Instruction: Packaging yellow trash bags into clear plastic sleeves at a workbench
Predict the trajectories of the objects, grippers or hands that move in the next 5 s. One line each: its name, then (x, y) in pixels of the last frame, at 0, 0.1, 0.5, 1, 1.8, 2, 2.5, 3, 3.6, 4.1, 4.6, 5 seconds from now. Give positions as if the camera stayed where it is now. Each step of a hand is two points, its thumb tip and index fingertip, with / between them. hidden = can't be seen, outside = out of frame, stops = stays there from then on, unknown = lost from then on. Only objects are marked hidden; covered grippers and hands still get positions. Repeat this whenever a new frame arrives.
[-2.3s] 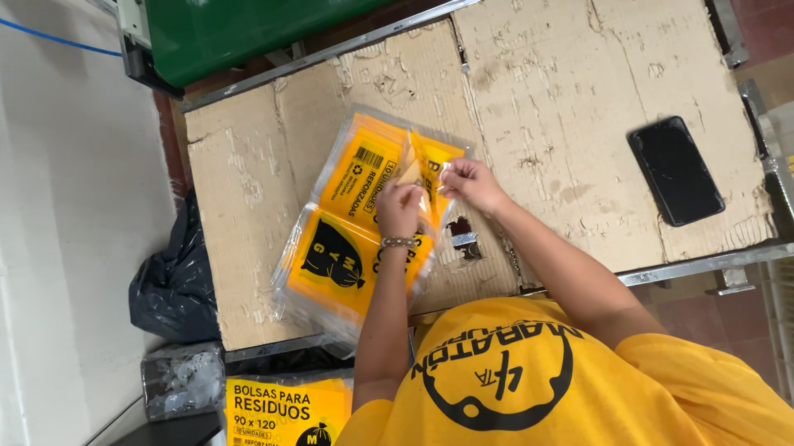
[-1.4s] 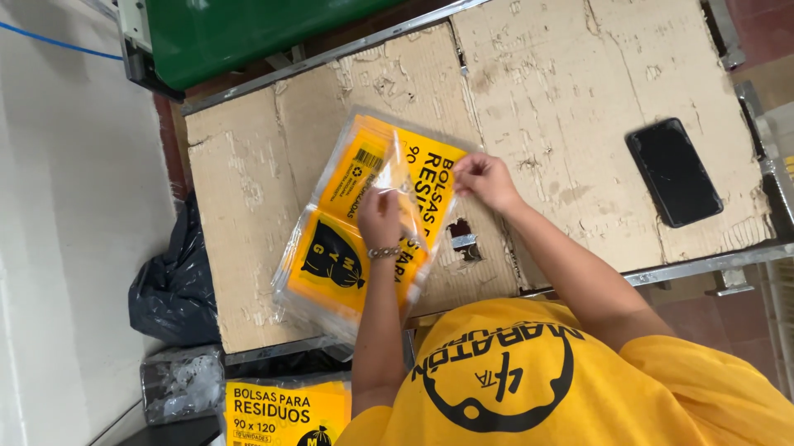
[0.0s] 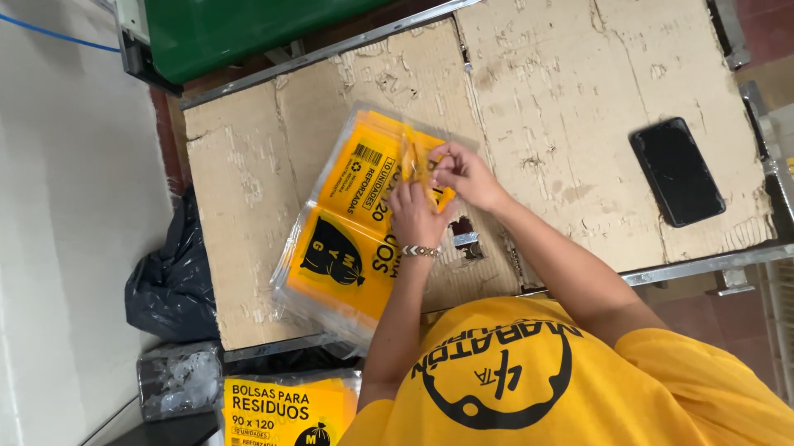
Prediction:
left hand: (445, 200)/(422, 192) (428, 196)/(416, 196) (413, 197)/(409, 181) (437, 201)/(426, 186) (414, 189)/(414, 196) (422, 192)/(420, 194) (419, 191)/(415, 191) (441, 193)/(431, 183) (428, 193)/(426, 192) (415, 195)/(410, 195) (422, 195)/(416, 195) (409, 190)/(406, 198)
right hand: (435, 173)/(431, 153) (442, 174)/(441, 154) (441, 199)/(453, 170) (428, 188)/(436, 189) (426, 191)/(426, 170) (425, 184)/(423, 169) (456, 185)/(462, 162) (438, 168)/(443, 172) (437, 177)/(436, 171) (430, 170)/(439, 165) (428, 179)/(434, 180) (457, 169)/(453, 170)

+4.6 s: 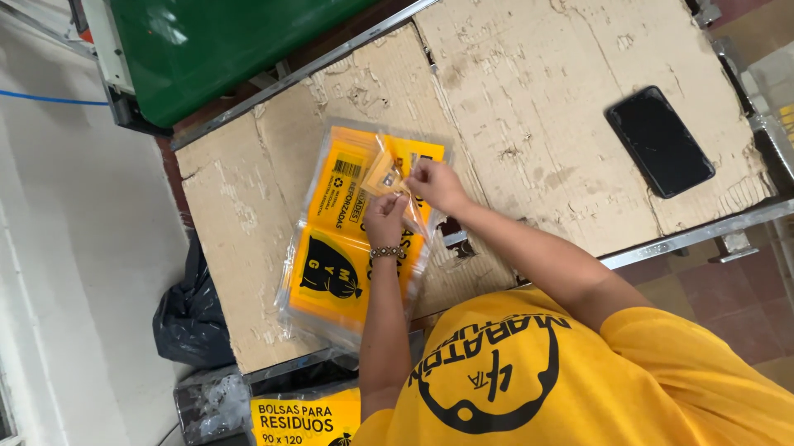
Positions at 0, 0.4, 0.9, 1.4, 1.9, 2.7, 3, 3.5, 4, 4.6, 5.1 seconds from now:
left hand: (406, 199)/(401, 199) (393, 196)/(391, 204) (426, 194)/(409, 198) (413, 192)/(402, 198) (386, 196)/(387, 201) (417, 192)/(395, 193) (377, 196)/(370, 200) (411, 197)/(412, 190) (385, 199)/(385, 202) (427, 191)/(406, 182) (425, 195)/(420, 186)
right hand: (410, 182)/(416, 182) (435, 168)/(432, 170) (416, 177)/(418, 176) (421, 177)/(422, 176) (429, 173)/(430, 172) (405, 176)/(409, 180) (428, 185)/(436, 156) (428, 184)/(436, 180) (437, 181)/(444, 152) (416, 174)/(419, 182) (430, 180)/(434, 174)

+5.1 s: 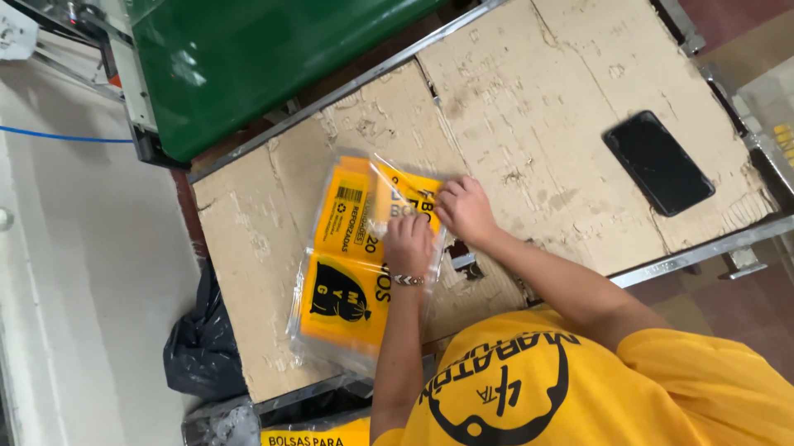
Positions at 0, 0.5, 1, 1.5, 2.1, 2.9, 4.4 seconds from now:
left hand: (431, 222)/(425, 213) (410, 225)/(407, 221) (419, 222)/(412, 229) (403, 222)/(394, 209) (390, 221)/(393, 226) (395, 220)/(378, 203) (426, 213)/(417, 219)
right hand: (435, 207)/(439, 201) (429, 199)/(434, 203) (409, 214)/(420, 206) (443, 194)/(439, 195) (438, 193)/(442, 194) (439, 212)/(445, 186) (424, 205)/(419, 193)

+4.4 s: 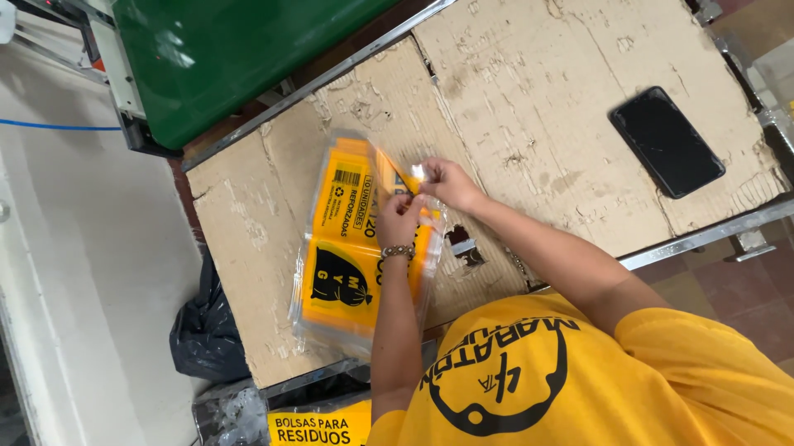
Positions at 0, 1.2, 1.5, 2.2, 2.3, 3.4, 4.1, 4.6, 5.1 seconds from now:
left hand: (425, 198)/(416, 204) (429, 202)/(423, 191) (432, 197)/(424, 205) (425, 200)/(424, 195) (431, 198)/(421, 193) (431, 200)/(425, 203) (431, 200)/(428, 200) (406, 199)/(400, 198) (456, 203)/(426, 190)
right hand: (423, 190)/(418, 177) (431, 179)/(434, 171) (426, 184)/(426, 176) (429, 180)/(433, 173) (426, 182)/(432, 176) (423, 185)/(432, 181) (419, 190)/(428, 188) (441, 171)/(446, 168) (449, 184)/(449, 174)

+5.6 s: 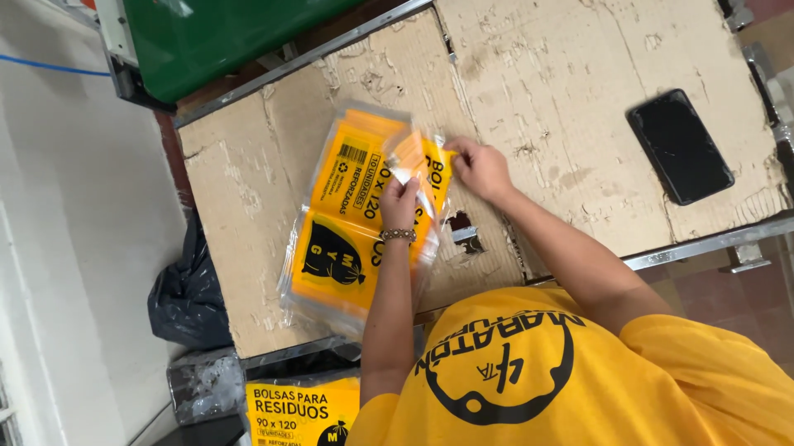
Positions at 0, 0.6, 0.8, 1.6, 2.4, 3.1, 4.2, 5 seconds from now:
left hand: (416, 182)/(415, 185) (415, 181)/(410, 186) (418, 180)/(410, 187) (427, 181)/(422, 184) (412, 182)/(410, 193) (416, 179)/(412, 195) (446, 200)/(441, 199) (335, 197)/(318, 199)
right hand: (449, 162)/(442, 151) (418, 185)/(426, 172) (422, 180)/(428, 167) (421, 170)/(428, 170) (454, 157)/(450, 157) (419, 181)/(427, 179) (451, 155)/(452, 140) (441, 225)/(444, 207)

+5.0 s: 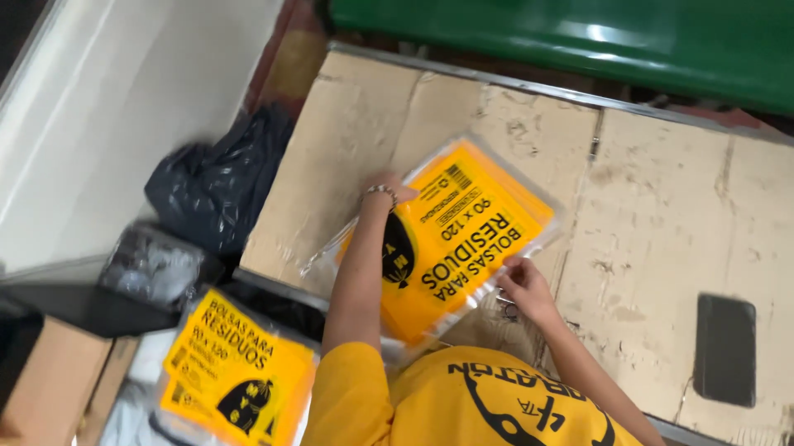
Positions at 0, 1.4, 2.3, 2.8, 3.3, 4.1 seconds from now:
stack of yellow printed plastic sleeves: (434, 242) (225, 400) (247, 402) (244, 401) (205, 428) (400, 227)
left hand: (420, 194)/(399, 185) (293, 414)/(275, 410) (233, 368)/(196, 349) (229, 367)/(210, 359) (180, 420)/(183, 423) (349, 288)/(350, 276)
right hand: (495, 277)/(504, 264) (243, 368)/(224, 352) (302, 397)/(274, 401) (282, 403)/(257, 402) (243, 389)/(235, 377) (417, 194)/(420, 179)

